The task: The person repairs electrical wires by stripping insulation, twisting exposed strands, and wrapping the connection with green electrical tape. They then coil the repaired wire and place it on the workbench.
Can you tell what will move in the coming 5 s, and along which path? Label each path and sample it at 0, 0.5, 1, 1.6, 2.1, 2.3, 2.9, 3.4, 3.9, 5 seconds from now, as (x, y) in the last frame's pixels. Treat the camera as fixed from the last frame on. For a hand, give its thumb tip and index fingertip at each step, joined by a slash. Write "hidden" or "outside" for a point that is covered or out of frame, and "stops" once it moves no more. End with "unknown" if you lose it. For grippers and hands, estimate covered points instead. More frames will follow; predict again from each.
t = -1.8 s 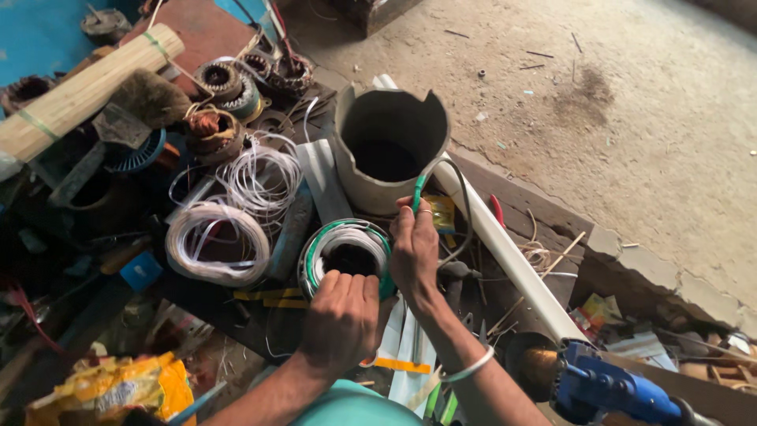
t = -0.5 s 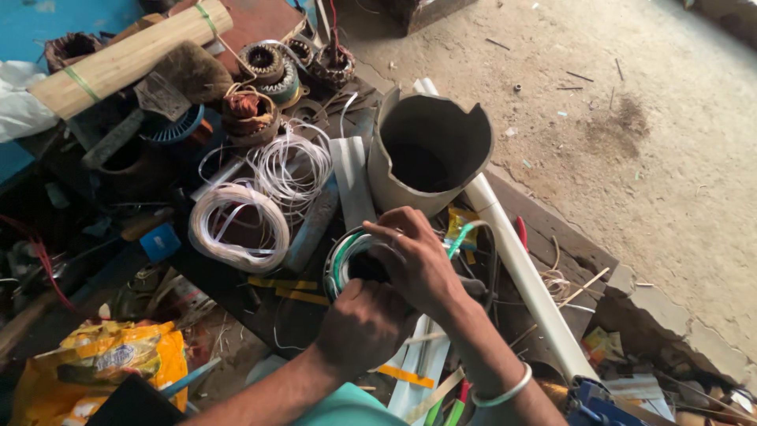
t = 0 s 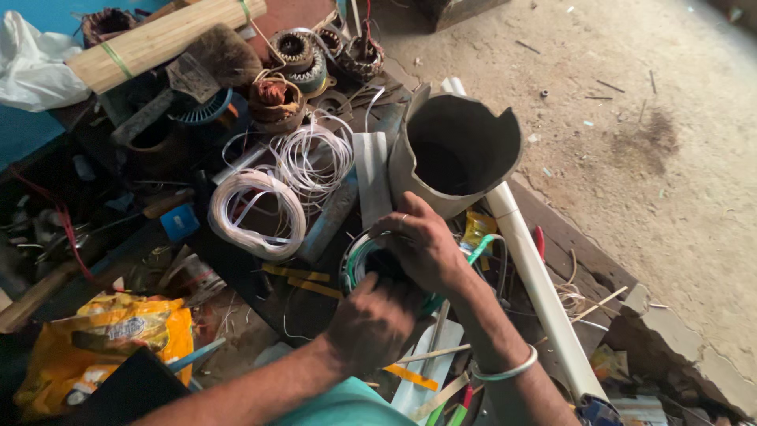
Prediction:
grey cable wrapped in green tape: (478, 250) (483, 250) (476, 268) stops
left hand: (412, 320)/(402, 305) (429, 324)/(405, 309) (352, 272)/(348, 271) (361, 285)/(349, 282) (353, 276)/(356, 274) (352, 281)/(351, 272) (352, 267)/(344, 255) (366, 301)/(383, 267) (345, 289)/(379, 289) (361, 325)/(391, 287)
right hand: (386, 244)/(377, 234) (420, 287)/(417, 263) (396, 313)/(395, 287) (376, 322)/(387, 290) (375, 322)/(388, 286) (376, 321)/(386, 287) (376, 319)/(387, 285) (375, 314)/(387, 287) (374, 316)/(386, 286) (378, 315)/(399, 283)

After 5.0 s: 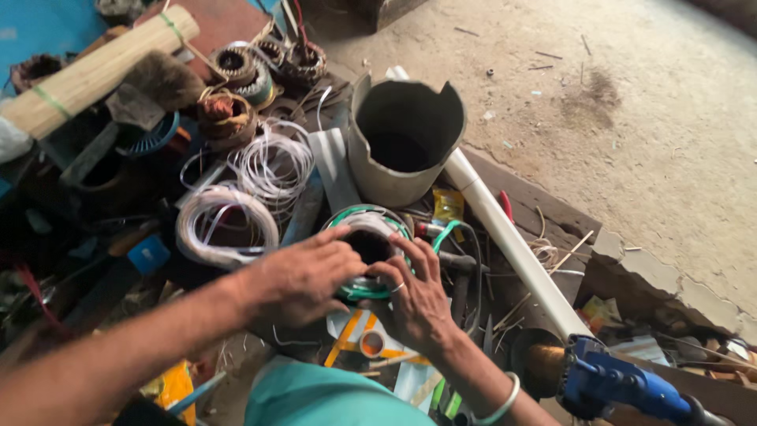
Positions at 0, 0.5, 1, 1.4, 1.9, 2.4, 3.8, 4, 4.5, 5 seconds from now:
grey cable wrapped in green tape: (444, 234) (444, 234) (444, 234) (444, 234) (444, 234) (444, 234) (444, 234) (444, 234) (436, 255) (452, 209)
left hand: (345, 312)/(366, 270) (335, 288)/(364, 269) (341, 297)/(349, 274) (337, 293)/(350, 276) (346, 311)/(356, 300) (367, 297)/(364, 285) (364, 300)/(367, 275) (366, 294)/(364, 283) (375, 306)/(376, 270) (404, 303)/(378, 292)
right hand: (361, 301)/(373, 265) (367, 305)/(373, 269) (377, 301)/(381, 283) (379, 301)/(376, 277) (383, 299)/(382, 287) (391, 287)/(386, 277) (383, 297)/(386, 285) (379, 299)/(382, 288) (452, 247)/(438, 249) (439, 232)/(446, 199)

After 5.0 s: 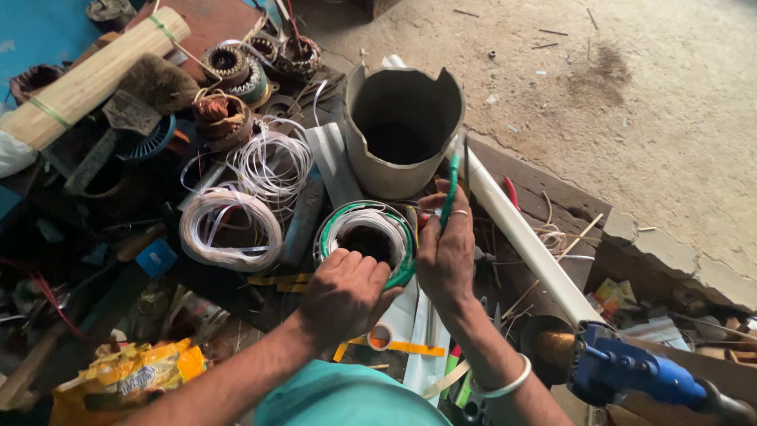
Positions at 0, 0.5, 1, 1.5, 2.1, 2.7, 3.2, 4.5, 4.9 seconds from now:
grey cable wrapped in green tape: (450, 195) (365, 183) (369, 190) (368, 188) (372, 196) (379, 181) (396, 180) (383, 177) (378, 177)
left hand: (401, 293)/(375, 282) (380, 297)/(371, 279) (383, 269)/(362, 219) (336, 243)/(350, 209) (353, 216)/(355, 188) (398, 182)/(395, 190) (399, 184)/(420, 174) (382, 192)/(390, 177) (379, 190)/(386, 179)
right hand: (436, 219)/(443, 184) (378, 248)/(376, 191) (393, 244)/(372, 189) (381, 242)/(374, 188) (385, 242)/(380, 190) (384, 236)/(388, 185) (391, 237)/(401, 197) (388, 224)/(395, 191) (395, 208)/(396, 198)

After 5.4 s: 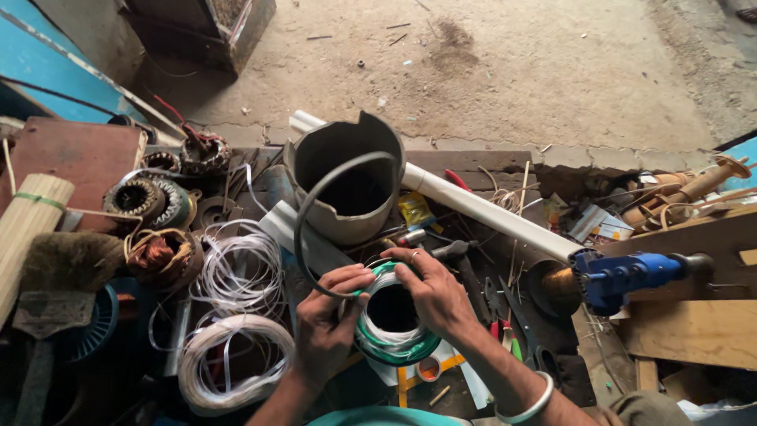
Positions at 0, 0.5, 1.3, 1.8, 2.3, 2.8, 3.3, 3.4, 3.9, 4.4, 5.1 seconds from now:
grey cable wrapped in green tape: (349, 293) (342, 294) (351, 258) (357, 253) (359, 247) (370, 249) (377, 256) (384, 259) (379, 248) (367, 277) (367, 277)
length of off-white string: (506, 199) (506, 199) (506, 199) (506, 199) (506, 199) (506, 199) (506, 199) (506, 199) (506, 199) (504, 197) (685, 196)
left hand: (367, 295)/(370, 276) (360, 292)/(363, 275) (371, 280)/(359, 264) (418, 361)/(402, 321) (406, 351)/(397, 327) (425, 359)/(393, 344) (445, 359)/(402, 350) (443, 359)/(402, 351) (438, 351)/(403, 343) (434, 347)/(409, 347) (444, 350)/(420, 336)
right hand: (401, 266)/(389, 254) (399, 267)/(387, 252) (399, 265)/(385, 249) (398, 266)/(380, 248) (418, 352)/(398, 312) (410, 343)/(405, 319) (411, 361)/(410, 329) (409, 363)/(410, 330) (405, 353)/(407, 329) (497, 186)/(494, 191) (743, 209)/(727, 178)

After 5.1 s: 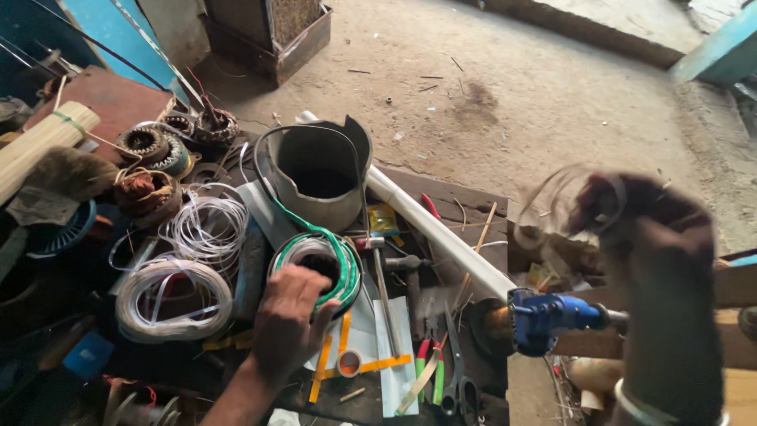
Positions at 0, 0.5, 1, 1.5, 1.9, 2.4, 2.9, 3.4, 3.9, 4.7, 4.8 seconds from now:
length of off-white string: (568, 207) (458, 289) (430, 320) (383, 374) (390, 353) (389, 359) (370, 336) (361, 340) (346, 333) (366, 343) (367, 337)
left hand: (340, 296)/(327, 283) (431, 324)/(443, 326) (362, 306)/(363, 349) (290, 349)/(287, 385) (239, 337)/(247, 362) (324, 362)/(317, 356) (386, 389)/(373, 355) (359, 369)/(363, 362) (359, 360)/(365, 355) (336, 330)/(343, 341) (325, 327)/(336, 338)
right hand: (615, 227)/(600, 196) (510, 294)/(495, 275) (485, 291)/(486, 276) (448, 362)/(430, 365) (489, 308)/(473, 323) (455, 302)/(433, 304) (446, 305)/(421, 305) (443, 308)/(439, 296) (387, 358)/(388, 344) (404, 337)/(399, 324) (416, 328)/(407, 317)

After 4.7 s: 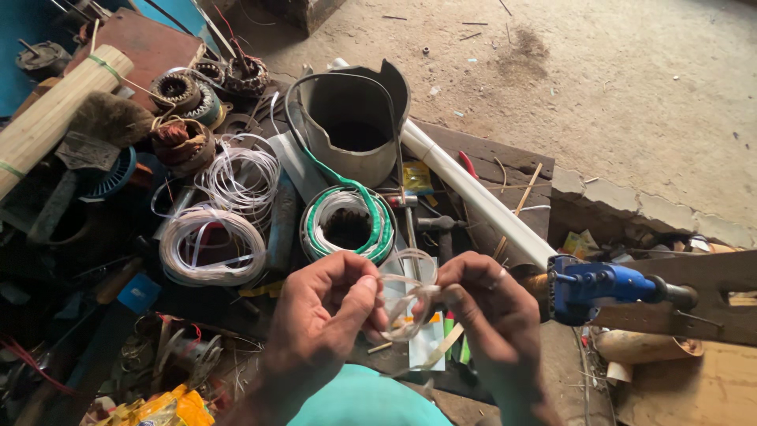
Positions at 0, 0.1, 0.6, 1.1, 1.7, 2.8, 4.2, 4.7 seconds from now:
length of off-white string: (408, 296) (409, 290) (398, 253) (388, 280) (330, 290) (325, 267) (351, 238) (368, 248)
left hand: (379, 280)/(386, 291) (369, 277)/(378, 288) (262, 233)/(269, 244) (195, 219)/(197, 240) (264, 244)/(280, 260) (183, 254)/(212, 291) (173, 240)/(202, 265) (225, 249)/(229, 251)
right hand: (447, 293)/(442, 280) (460, 284)/(450, 273) (523, 252)/(500, 239) (583, 231)/(573, 234) (357, 309)/(349, 265) (443, 276)/(432, 275) (549, 258)/(533, 256) (556, 260)/(541, 259)

